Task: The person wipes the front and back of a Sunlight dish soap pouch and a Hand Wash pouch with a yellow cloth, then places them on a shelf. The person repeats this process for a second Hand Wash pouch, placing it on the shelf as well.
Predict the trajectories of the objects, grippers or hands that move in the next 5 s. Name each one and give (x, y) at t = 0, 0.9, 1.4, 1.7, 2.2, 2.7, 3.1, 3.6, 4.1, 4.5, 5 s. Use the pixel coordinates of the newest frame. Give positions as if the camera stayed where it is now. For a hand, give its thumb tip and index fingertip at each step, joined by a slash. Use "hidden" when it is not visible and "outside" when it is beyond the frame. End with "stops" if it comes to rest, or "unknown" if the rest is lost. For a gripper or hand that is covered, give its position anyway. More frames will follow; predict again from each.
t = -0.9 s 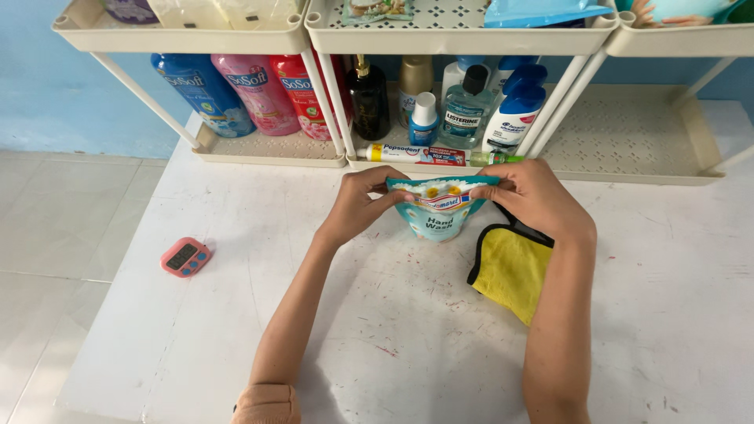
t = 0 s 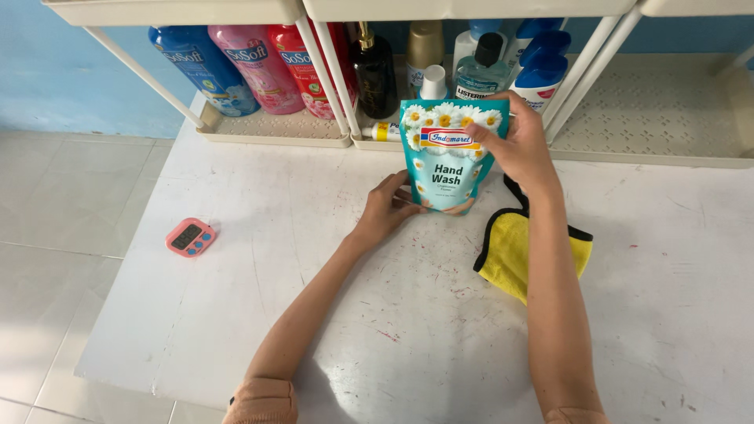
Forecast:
teal Hand Wash pouch: (450, 157) (472, 150) (481, 148) (468, 153) (457, 168) (640, 119) outside outside outside outside outside
left hand: (423, 211)/(417, 173) (416, 201)/(414, 203) (430, 201)/(432, 209) (428, 207)/(427, 215) (418, 140)/(415, 127) (685, 10)/(654, 34) outside outside outside outside outside
right hand: (470, 121)/(480, 110) (498, 110)/(501, 112) (517, 111)/(519, 110) (497, 121)/(501, 118) (504, 134)/(494, 153) (651, 146)/(633, 125) outside outside outside outside outside

